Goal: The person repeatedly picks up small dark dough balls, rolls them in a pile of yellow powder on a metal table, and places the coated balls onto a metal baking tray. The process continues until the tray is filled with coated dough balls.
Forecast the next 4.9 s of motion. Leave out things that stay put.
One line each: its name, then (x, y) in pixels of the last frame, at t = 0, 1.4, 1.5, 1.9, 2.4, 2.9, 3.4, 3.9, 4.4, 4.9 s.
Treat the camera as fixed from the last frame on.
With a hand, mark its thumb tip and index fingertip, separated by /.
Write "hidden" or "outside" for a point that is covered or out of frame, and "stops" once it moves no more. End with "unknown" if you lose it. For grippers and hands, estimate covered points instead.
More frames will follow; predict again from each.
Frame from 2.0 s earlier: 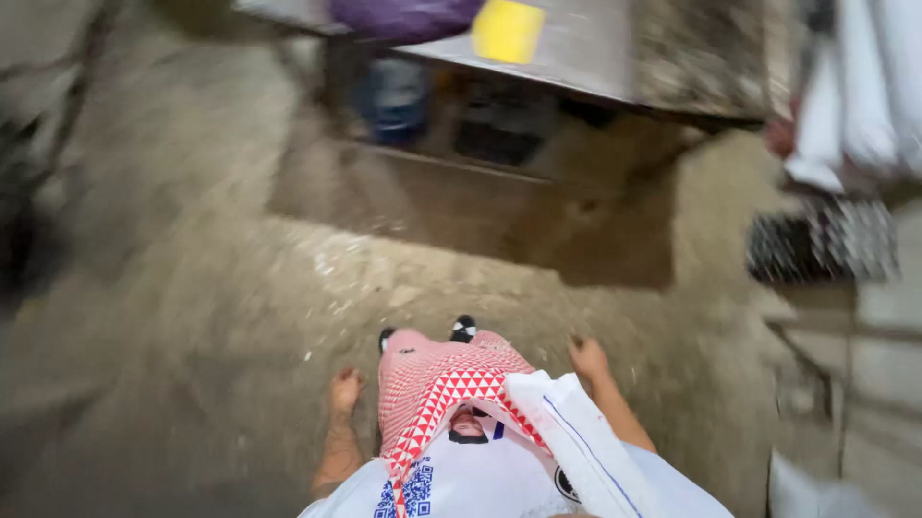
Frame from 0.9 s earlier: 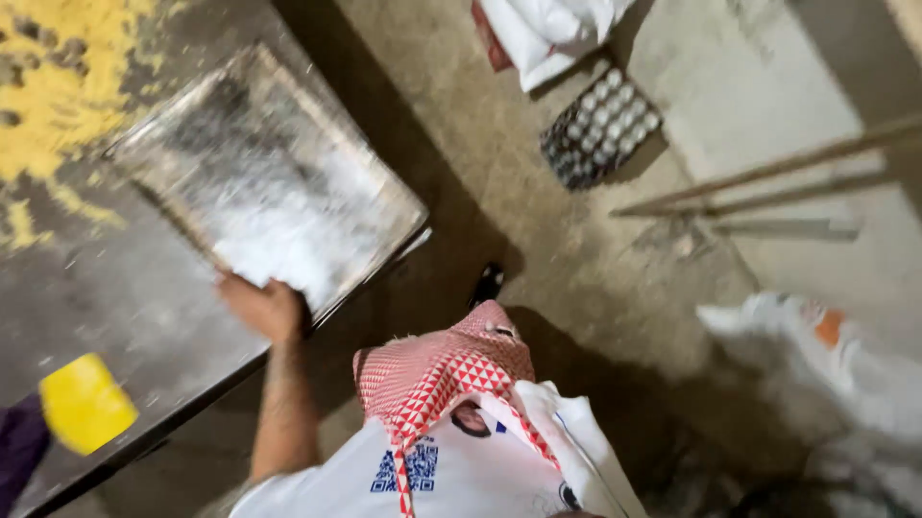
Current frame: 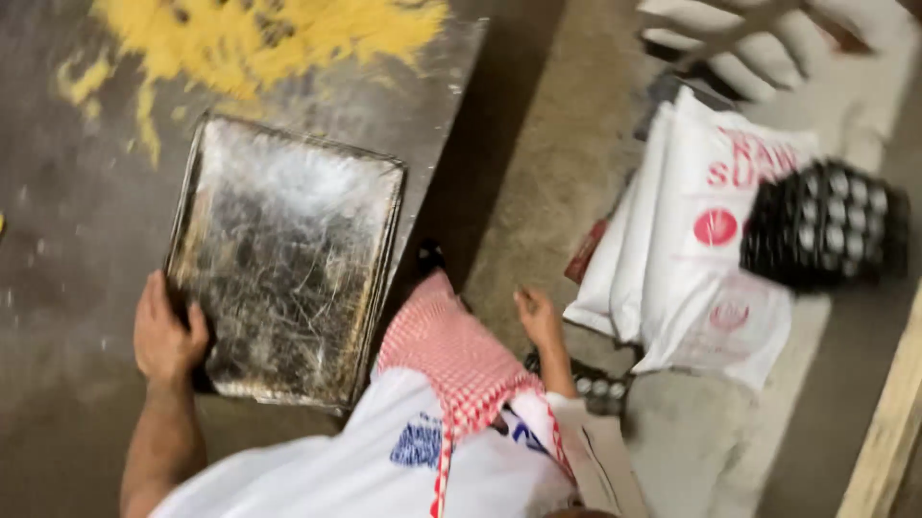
worn metal baking tray stack: (285, 262) (285, 281) stops
left hand: (194, 306)/(157, 274) (279, 35)/(241, 32) (276, 38)/(240, 36) (280, 41)/(243, 37) (276, 42)/(237, 37) (277, 41)/(238, 40) outside (363, 21)/(355, 11) outside (383, 34)/(366, 20)
right hand: (517, 299)/(524, 289) outside outside outside outside outside outside outside outside (399, 7)/outside

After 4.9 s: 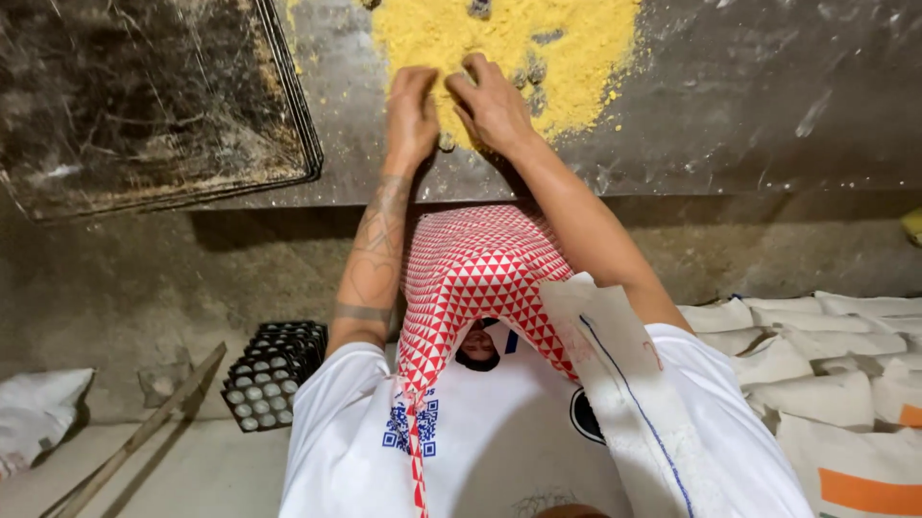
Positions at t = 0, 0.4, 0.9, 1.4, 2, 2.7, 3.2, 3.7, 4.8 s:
left hand: (426, 96)/(431, 71) (416, 142)/(409, 107) (459, 162)/(455, 143) (492, 137)/(493, 120) (531, 139)/(531, 117) (258, 92)/(247, 66) outside outside (97, 23)/outside
right hand: (461, 102)/(452, 75) (504, 129)/(498, 88) (529, 162)/(537, 144) (542, 113)/(553, 95) (557, 77)/(569, 64) (261, 88)/(260, 60) outside outside outside

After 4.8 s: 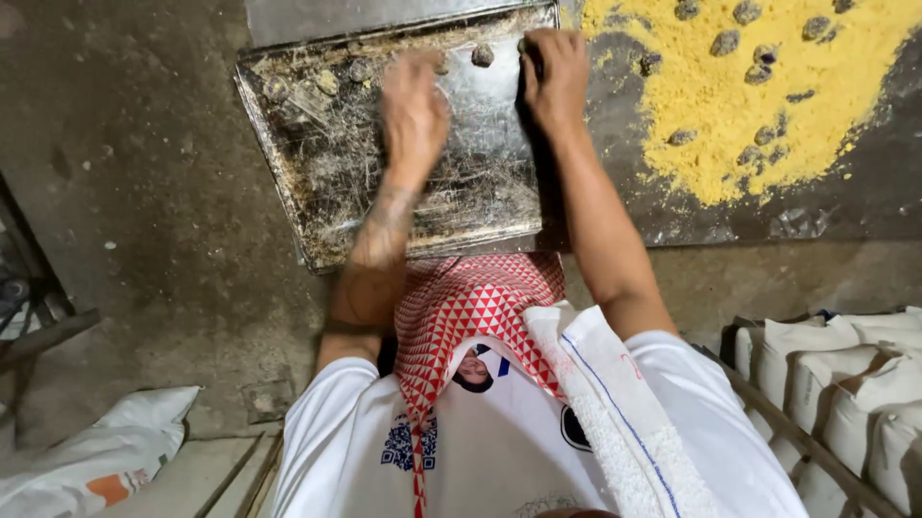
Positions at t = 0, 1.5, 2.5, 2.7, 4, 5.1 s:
left hand: (440, 98)/(440, 59) (755, 61)/(785, 28) (738, 98)/(745, 75) (740, 87)/(731, 77) (336, 141)/(316, 123) (501, 139)/(477, 84)
right hand: (520, 56)/(521, 36) (791, 154)/(805, 150) (828, 82)/(851, 57) (803, 91)/(809, 68) (377, 129)/(371, 112) (512, 119)/(512, 100)

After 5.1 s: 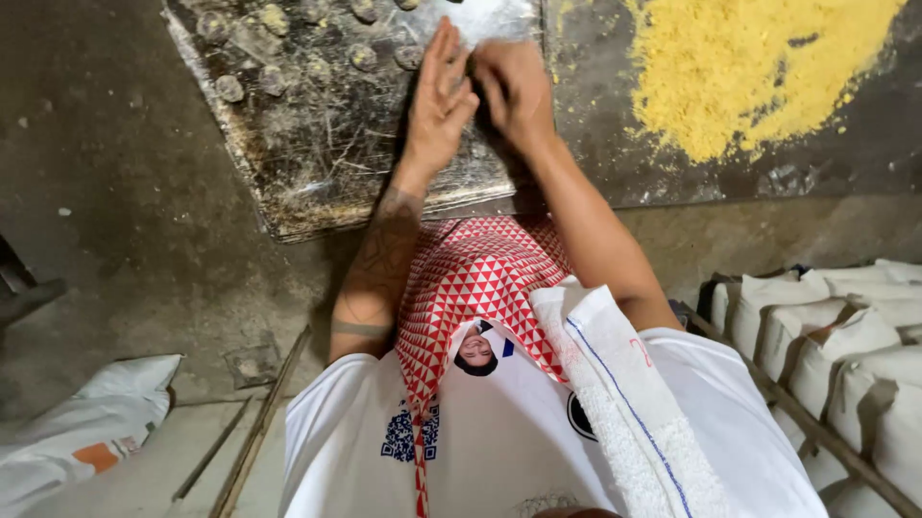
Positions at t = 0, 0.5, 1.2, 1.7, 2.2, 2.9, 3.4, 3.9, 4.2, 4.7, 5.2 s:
left hand: (468, 94)/(440, 29) (571, 65)/(580, 21) (752, 4)/outside (746, 8)/outside (759, 34)/(747, 17) (725, 53)/(708, 32) (501, 156)/(481, 133) (246, 147)/(220, 136) (296, 167)/(273, 153) (379, 161)/(367, 144) (451, 156)/(433, 97)

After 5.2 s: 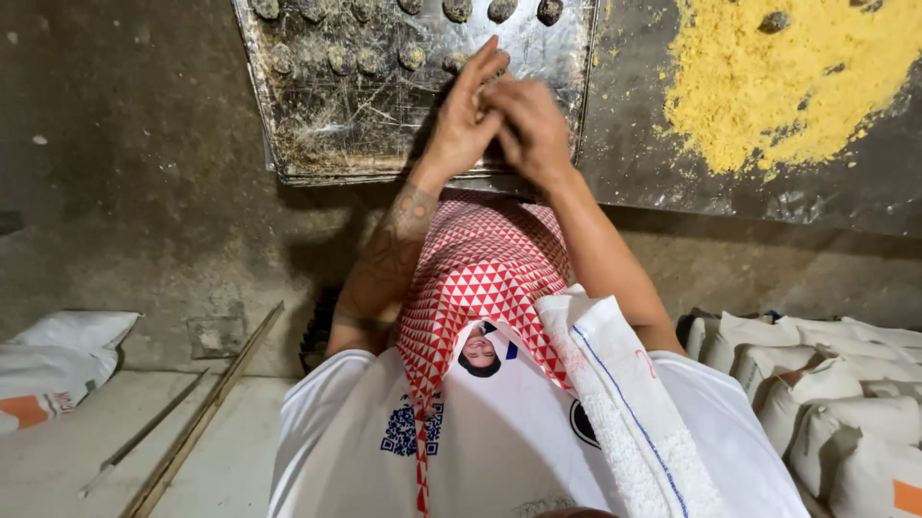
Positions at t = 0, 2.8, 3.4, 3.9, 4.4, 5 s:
left hand: (492, 107)/(485, 39) (711, 28)/outside (705, 32)/outside (708, 29)/outside (724, 32)/outside (734, 73)/(747, 47)
right hand: (499, 118)/(495, 98) outside outside outside unknown

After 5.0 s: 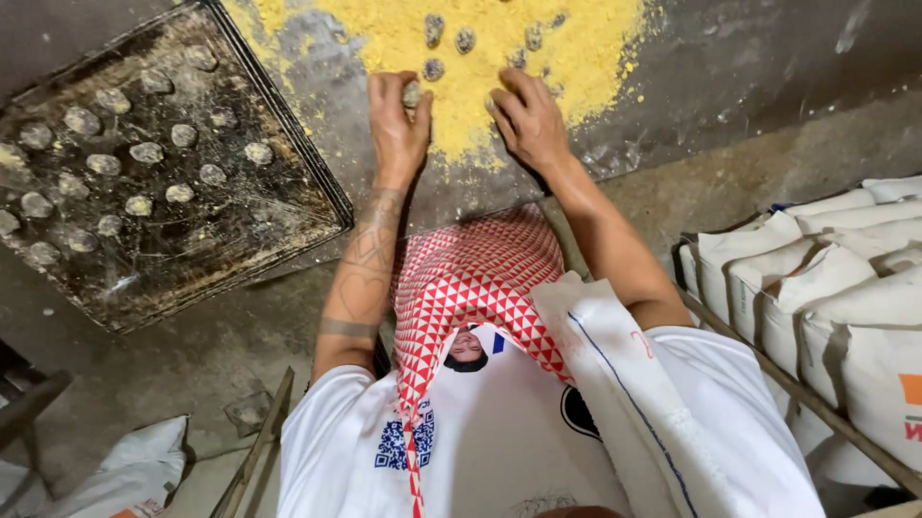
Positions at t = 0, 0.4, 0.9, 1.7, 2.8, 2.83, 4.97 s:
left hand: (425, 95)/(414, 72) (441, 81)/(437, 63) (476, 67)/(457, 46) (215, 250)/(186, 238) (147, 268)/(115, 256) (144, 264)/(116, 251) (117, 165)/(104, 151)
right hand: (497, 106)/(502, 83) (516, 74)/(530, 52) (511, 10)/outside (210, 254)/(204, 232) (148, 270)/(124, 254) (153, 269)/(126, 252) (149, 166)/(116, 146)

